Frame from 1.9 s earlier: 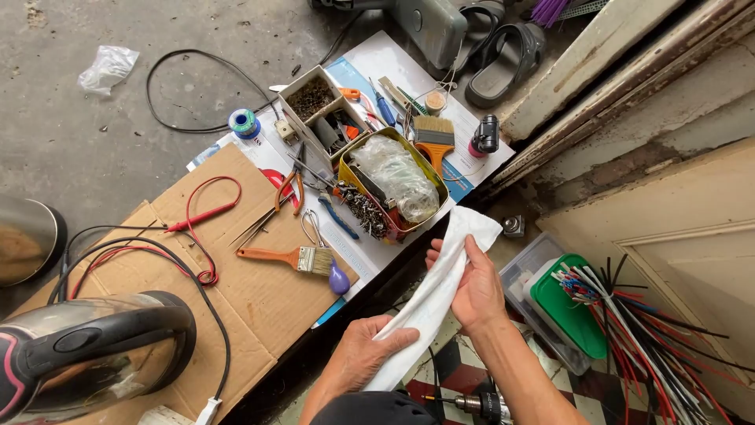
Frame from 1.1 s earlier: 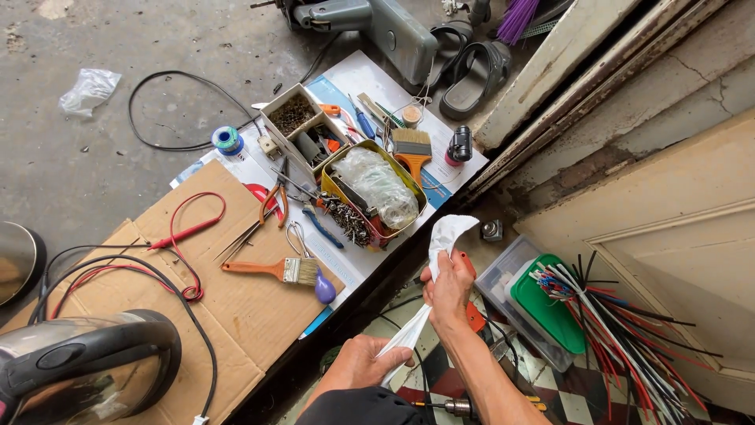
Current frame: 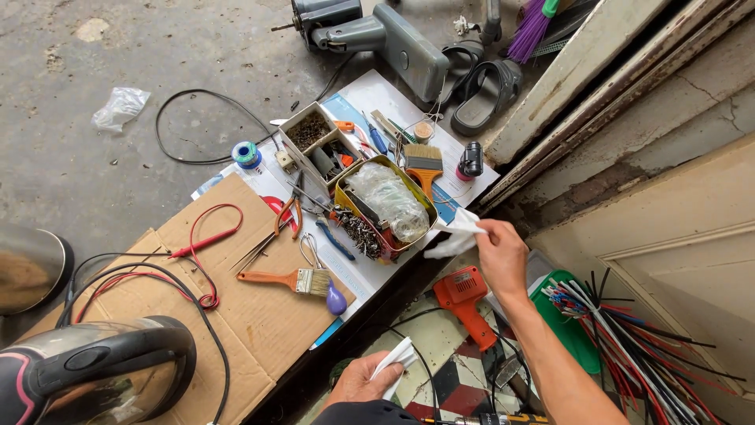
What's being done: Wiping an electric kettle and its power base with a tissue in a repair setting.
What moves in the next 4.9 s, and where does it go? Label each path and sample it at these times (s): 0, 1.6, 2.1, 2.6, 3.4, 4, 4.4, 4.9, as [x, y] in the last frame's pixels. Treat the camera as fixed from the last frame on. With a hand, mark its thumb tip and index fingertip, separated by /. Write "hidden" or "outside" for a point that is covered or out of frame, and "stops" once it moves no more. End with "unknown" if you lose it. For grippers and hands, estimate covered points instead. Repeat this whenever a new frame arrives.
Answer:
white tissue: [398, 360] hidden [285, 384] [239, 415] [150, 320] [171, 313] [177, 315] [186, 337]
white power strip with yellow cable: outside outside outside outside outside outside [190, 416] [185, 418]
right hand: [481, 231]/[473, 228] [514, 268]/[521, 254] unknown

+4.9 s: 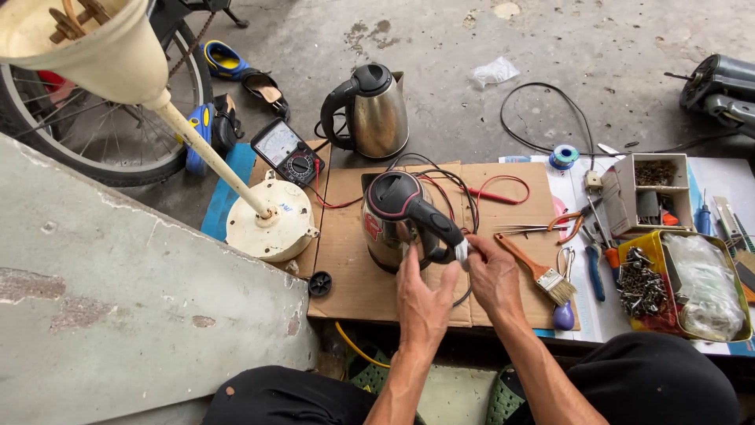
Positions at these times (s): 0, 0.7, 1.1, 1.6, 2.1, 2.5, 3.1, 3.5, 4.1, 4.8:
white tissue: [462, 251] [393, 313] [377, 353] [387, 345] [396, 357] [391, 355] [404, 313] [423, 289] [414, 253] [404, 226]
white power strip with yellow cable: [399, 297] [414, 295] [414, 295] [423, 299] [404, 328] [407, 335] [412, 344] [415, 350] stops
left hand: [452, 265]/[411, 242] [397, 264]/[378, 249] [394, 265]/[376, 243] [395, 264]/[375, 241] [390, 264]/[372, 241] [365, 260]/[354, 238] [378, 257]/[359, 247] [386, 239]/[376, 248] [379, 242]/[366, 249] [378, 244]/[368, 249]
right hand: [472, 254]/[455, 241] [407, 316]/[393, 308] [395, 349]/[382, 332] [409, 344]/[415, 312] [416, 347]/[416, 346] [413, 346]/[401, 345] [417, 316]/[405, 315] [431, 292]/[427, 288] [400, 268]/[412, 253] [402, 232]/[403, 230]

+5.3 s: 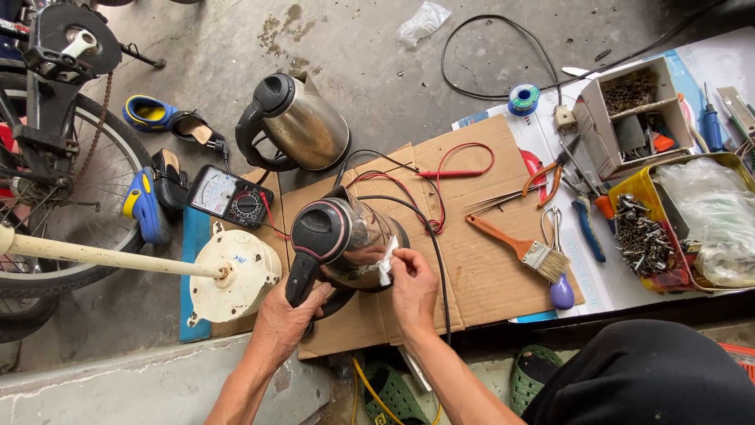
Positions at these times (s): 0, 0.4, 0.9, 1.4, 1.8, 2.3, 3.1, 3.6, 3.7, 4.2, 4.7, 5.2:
white tissue: [387, 261] [371, 219] [396, 228] [377, 207] [398, 235] [419, 263] [398, 284] [418, 266] [419, 255] [395, 227] [384, 277] [388, 266]
left hand: [329, 287]/[319, 295] [328, 285]/[319, 297] [331, 286]/[317, 297] [331, 286]/[321, 295] [329, 287]/[320, 293] [328, 288]/[320, 297] [333, 286]/[326, 305] [377, 268]/[378, 294] [377, 266]/[378, 293] [374, 266]/[376, 295] [372, 272]/[378, 297] [372, 273]/[377, 303]
right hand: [391, 259]/[388, 255] [369, 261]/[366, 224] [405, 249]/[409, 216] [394, 232]/[386, 197] [406, 261]/[404, 227] [423, 262]/[424, 249] [398, 289]/[400, 278] [418, 280]/[422, 263] [420, 269]/[423, 252] [404, 259]/[396, 231] [384, 315]/[380, 282] [383, 278]/[384, 276]

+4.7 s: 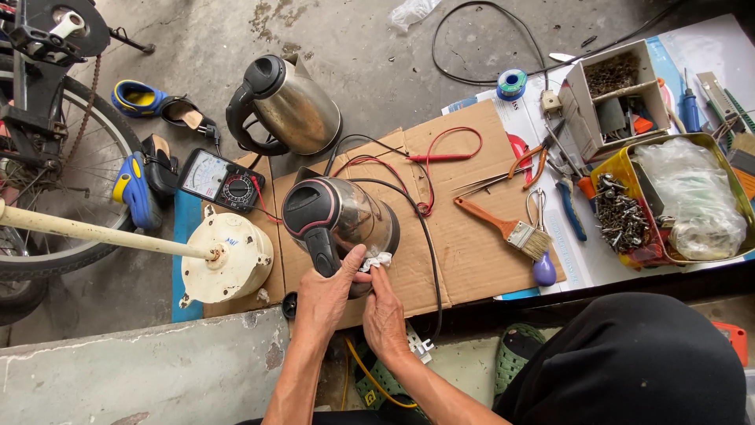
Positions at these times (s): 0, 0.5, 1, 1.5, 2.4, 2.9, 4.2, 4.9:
white tissue: [376, 260] [380, 249] [386, 263] [417, 290] [450, 273] [463, 268] stops
right hand: [376, 297]/[372, 264] [375, 259]/[376, 258] [388, 270]/[387, 266] [420, 297]/[422, 285] [452, 280]/[458, 270] [465, 278]/[469, 269] stops

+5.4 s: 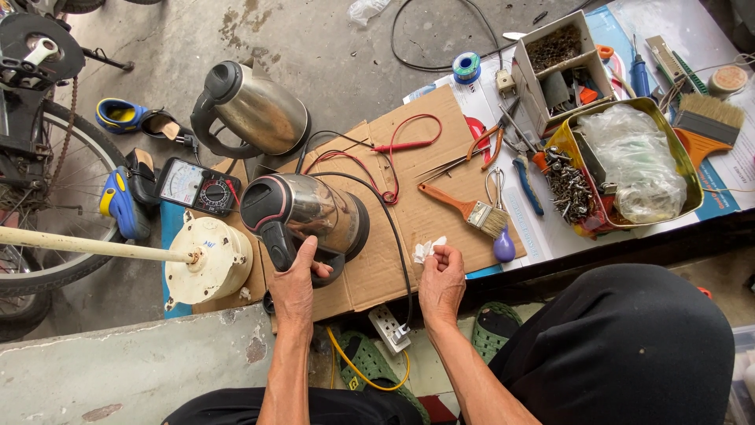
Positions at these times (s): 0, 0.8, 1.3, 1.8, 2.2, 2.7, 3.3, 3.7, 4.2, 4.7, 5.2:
steel kettle with pink-rimmed black lid and red sticker: [303, 218] [304, 218] [306, 219] [296, 217] [288, 222] [272, 233] [289, 226] [293, 224] [295, 223] [294, 223] [280, 232]
white tissue: [428, 249] [429, 249] [432, 251] [429, 219] [460, 77] [396, 116] [375, 134] [389, 130] [375, 146] [389, 141] [366, 159]
left hand: [315, 239]/[320, 268] [317, 240]/[323, 268] [319, 239]/[327, 265] [315, 237]/[325, 258] [326, 237]/[318, 267] [317, 234]/[321, 261] [337, 210]/[331, 213] [347, 198]/[351, 223] [351, 187]/[357, 220] [352, 189]/[358, 220] [344, 236]/[337, 233]
right hand: [430, 261]/[433, 250] [431, 262]/[434, 251] [436, 259]/[439, 250] [434, 227]/[439, 216] [468, 94]/[473, 79] [403, 112]/[405, 100] [384, 135]/[382, 128] [398, 131]/[397, 124] [383, 149]/[381, 140] [397, 143]/[393, 138] [374, 165]/[371, 152]

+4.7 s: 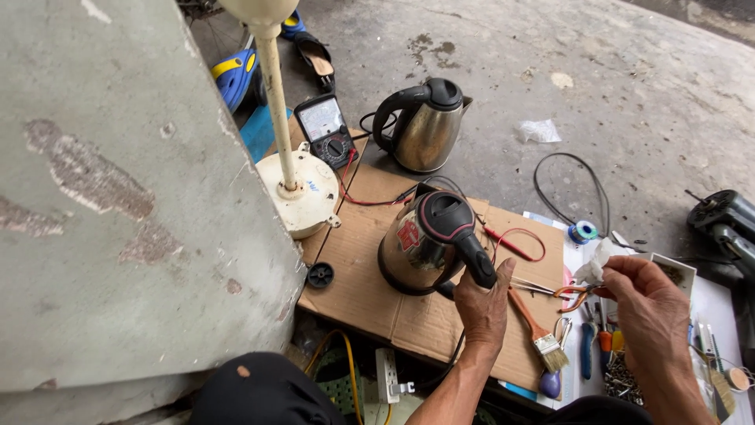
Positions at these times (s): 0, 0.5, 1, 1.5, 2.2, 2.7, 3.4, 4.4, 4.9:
white tissue: [597, 263] [593, 267] [519, 289] [488, 271] [469, 324] [462, 325] [406, 269] [393, 243] [378, 261]
left hand: [511, 262]/[492, 286] [504, 297]/[481, 286] [465, 318]/[471, 310] [484, 297]/[479, 285] [450, 321]/[464, 312] [454, 332]/[454, 316] [399, 274]/[395, 269] [389, 251]/[389, 250] [373, 268]/[377, 267]
right hand: [604, 271]/[603, 265] [600, 278]/[599, 266] [520, 297]/[527, 292] [491, 282]/[493, 281] [476, 333]/[468, 321] [477, 330]/[467, 325] [461, 280]/[481, 287] [465, 285]/[482, 290] [463, 287]/[476, 293]

